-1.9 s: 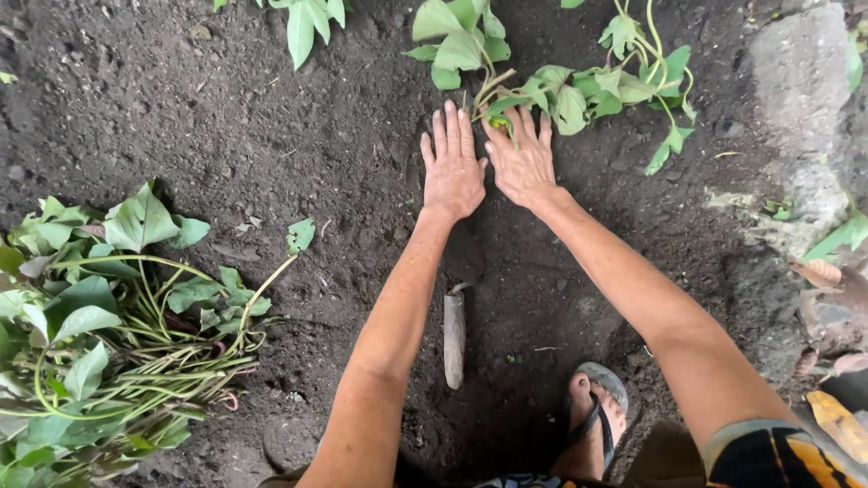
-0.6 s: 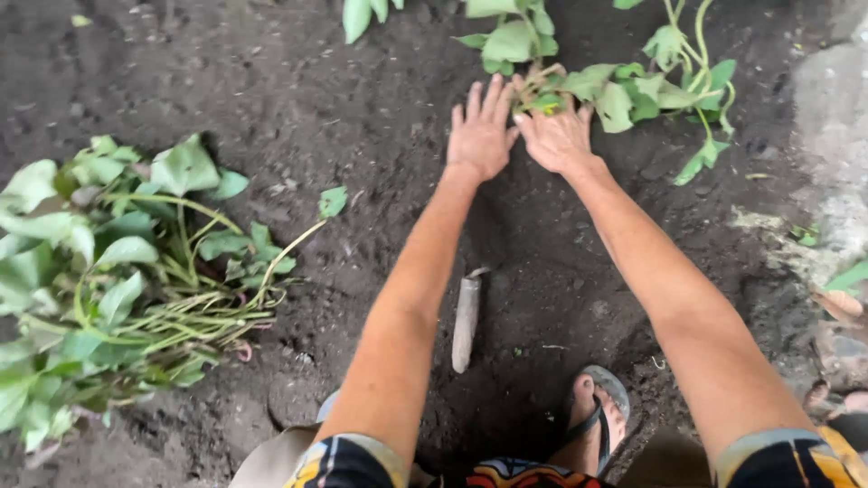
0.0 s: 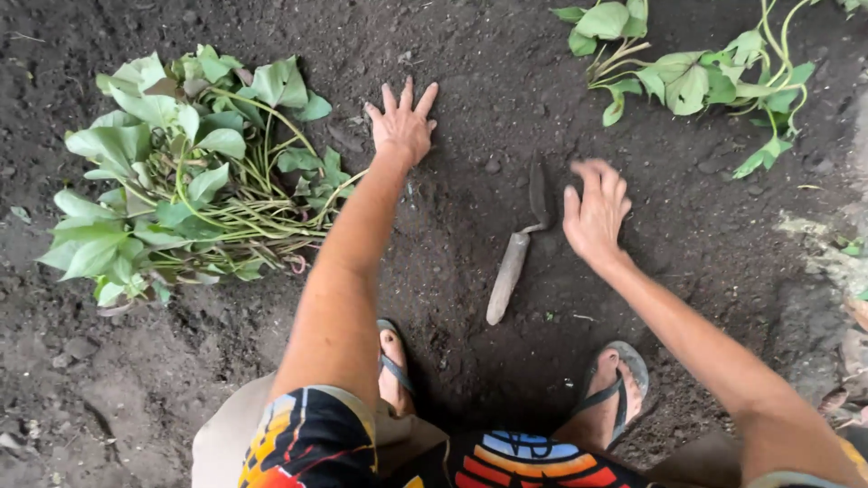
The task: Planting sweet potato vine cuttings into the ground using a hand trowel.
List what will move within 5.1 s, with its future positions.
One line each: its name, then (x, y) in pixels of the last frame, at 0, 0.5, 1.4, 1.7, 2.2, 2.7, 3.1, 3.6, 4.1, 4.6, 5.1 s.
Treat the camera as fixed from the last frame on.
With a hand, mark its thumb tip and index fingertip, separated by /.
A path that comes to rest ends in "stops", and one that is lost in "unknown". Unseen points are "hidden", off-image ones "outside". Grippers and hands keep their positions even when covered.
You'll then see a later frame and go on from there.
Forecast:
hand trowel with wooden handle: (521, 241) (523, 241) (462, 155) (465, 103) (481, 182) (509, 124) (470, 204) (457, 122) (484, 98) (451, 150) (473, 98)
thin curved vine stem: (339, 190) (339, 190) (339, 190) (350, 187) (368, 182) (299, 140) (334, 142) (369, 227) stops
left hand: (436, 124)/(435, 86) (455, 164)/(473, 130) (363, 119)/(359, 84) (368, 177)/(371, 140) (355, 200)/(361, 190) (290, 128)/(297, 133) (336, 131)/(343, 128) (382, 232)/(388, 226) (384, 219)/(375, 216) (342, 208)/(353, 202) (338, 243)/(349, 237)
right hand: (569, 191)/(574, 171) (501, 276)/(532, 260) (468, 200)/(483, 154) (467, 154)/(482, 108) (511, 219)/(503, 172) (520, 171)/(534, 119) (497, 230)/(501, 183) (508, 187)/(473, 132) (517, 148)/(523, 88) (466, 185)/(466, 148) (512, 131)/(505, 81)

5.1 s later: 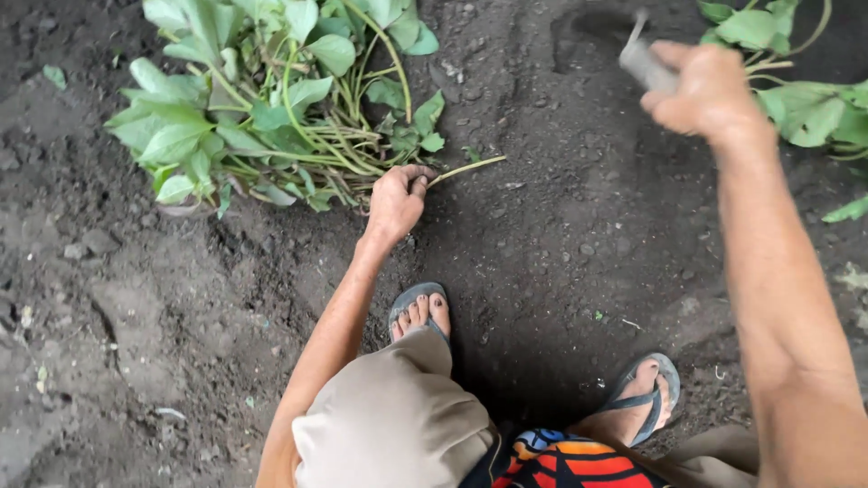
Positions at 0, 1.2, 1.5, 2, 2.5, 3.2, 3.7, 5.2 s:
hand trowel with wooden handle: (635, 54) (630, 68) (582, 138) (499, 232) stops
thin curved vine stem: (458, 169) (458, 169) (458, 169) (458, 169) (458, 169) (458, 169) (458, 169) (406, 152)
small bunch of vine cuttings with wilted leaves: hidden hidden hidden hidden hidden hidden (370, 53) (303, 145)
left hand: (423, 180)/(432, 177) (376, 200)/(393, 198) (331, 219)/(342, 211) (336, 156)/(295, 186) (334, 160)/(312, 152) (237, 163)/(206, 182) (273, 166)/(277, 155) (345, 187)/(343, 187)
right hand: (658, 101)/(661, 47) (661, 104)/(647, 50) (660, 173)/(613, 125) (551, 213)/(541, 214) (366, 140)/(369, 106) (368, 91)/(359, 86) (367, 84)/(370, 87) (447, 159)/(448, 154)

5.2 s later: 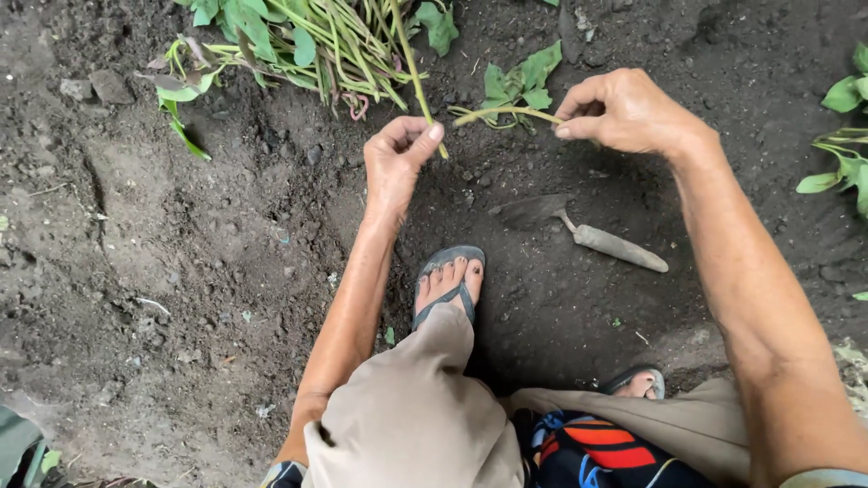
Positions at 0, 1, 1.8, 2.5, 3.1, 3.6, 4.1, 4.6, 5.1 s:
small bunch of vine cuttings with wilted leaves: (411, 65) (331, 72) (401, 77) (452, 73) (458, 77) (463, 75) (450, 85) (423, 65) (579, 9)
left hand: (441, 129)/(437, 129) (369, 107)/(367, 89) (439, 115)/(443, 108) (466, 114)/(461, 106) (463, 123)/(460, 105) (460, 114)/(461, 104) (449, 119)/(444, 109) (456, 106)/(450, 103) (629, 52)/(602, 22)
right hand: (558, 135)/(559, 130) (474, 82)/(467, 62) (599, 54)/(584, 47) (479, 118)/(480, 116) (464, 137)/(467, 125) (477, 129)/(484, 125) (467, 132)/(482, 126) (472, 124)/(470, 108) (604, 92)/(610, 82)

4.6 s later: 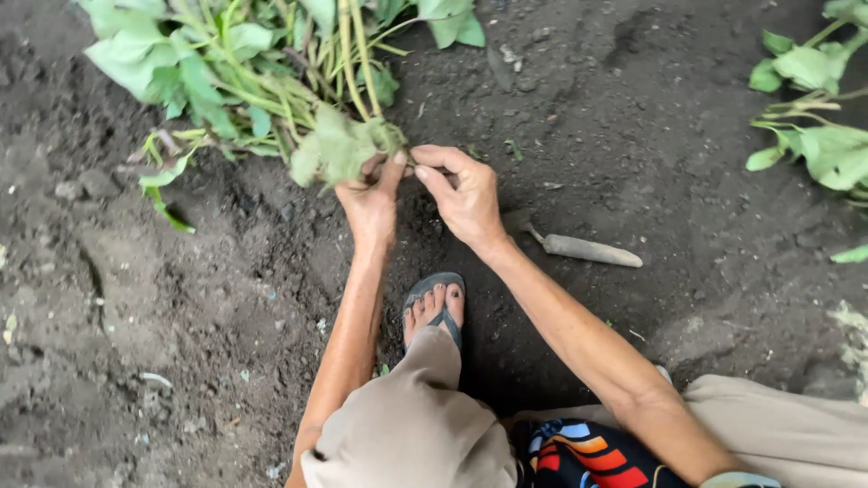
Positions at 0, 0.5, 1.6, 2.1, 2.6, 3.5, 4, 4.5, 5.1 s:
small bunch of vine cuttings with wilted leaves: (366, 125) (489, 57) (656, 4) (622, 17) (635, 16) (626, 23) (645, 25) (630, 40) (630, 40)
left hand: (405, 154)/(400, 151) (538, 86)/(513, 63) (661, 21)/(658, 18) (623, 40)/(621, 37) (633, 38)/(635, 35) (624, 43)/(625, 37) (637, 21)/(625, 29) (623, 47)/(631, 23) (609, 71)/(632, 25)
right hand: (419, 168)/(414, 154) (530, 120)/(534, 111) (706, 74)/(683, 60) (697, 28)/outside (656, 64)/(653, 40) (641, 52)/(675, 9) (624, 55)/(637, 36) (619, 57)/(630, 33) (619, 66)/(662, 10)

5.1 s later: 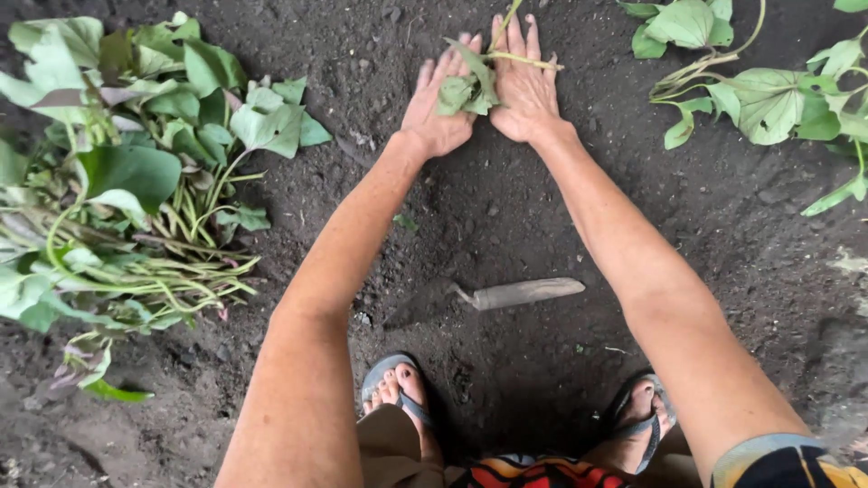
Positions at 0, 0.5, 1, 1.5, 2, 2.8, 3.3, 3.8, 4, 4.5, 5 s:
bunch of vine cuttings with broad green leaves: hidden hidden hidden hidden hidden (129, 297) outside outside outside (7, 456) (123, 345)
left hand: (472, 100)/(476, 45) (420, 179)/(419, 140) (570, 230)/(586, 177) (506, 299)/(532, 296) (274, 268)/(280, 247) (174, 334)/(203, 302) outside outside outside (21, 437)/(15, 432) (152, 344)/(144, 320)
right hand: (482, 89)/(499, 20) (437, 197)/(430, 169) (667, 199)/(671, 162) (544, 230)/(543, 217) (367, 286)/(353, 278) (185, 310)/(180, 300) (167, 424)/(149, 398) (190, 297)/(180, 285) (215, 272)/(200, 264) (158, 333)/(155, 313) (207, 346)/(197, 329)

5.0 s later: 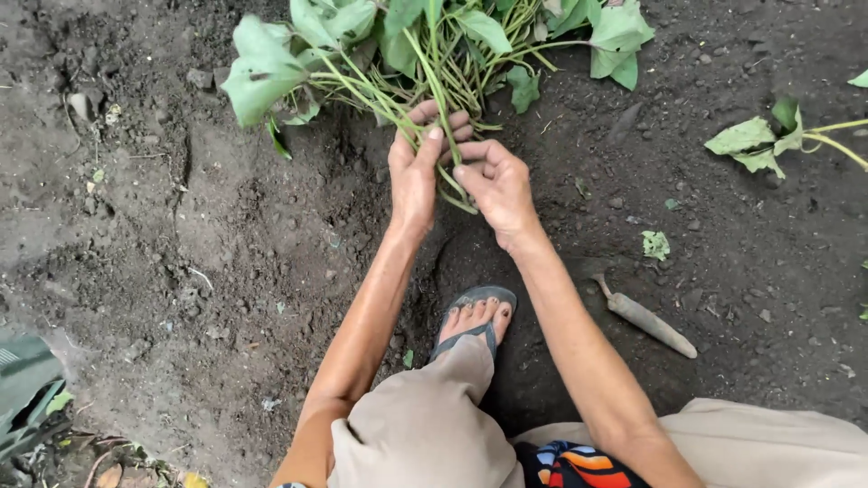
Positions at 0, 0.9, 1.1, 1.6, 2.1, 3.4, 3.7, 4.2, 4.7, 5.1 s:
hand trowel with wooden handle: (614, 301) (614, 301) (614, 301) (614, 301) (614, 301) (653, 339) outside outside outside outside
bunch of vine cuttings with broad green leaves: (403, 108) (365, 91) (359, 56) (704, 201) outside outside outside outside outside outside
left hand: (435, 129)/(433, 105) (395, 70)/(379, 15) (378, 8)/outside outside unknown
right hand: (455, 168)/(453, 148) (426, 185)/(430, 156) (442, 191)/(447, 169) outside outside (692, 426)/(691, 408) outside outside outside outside

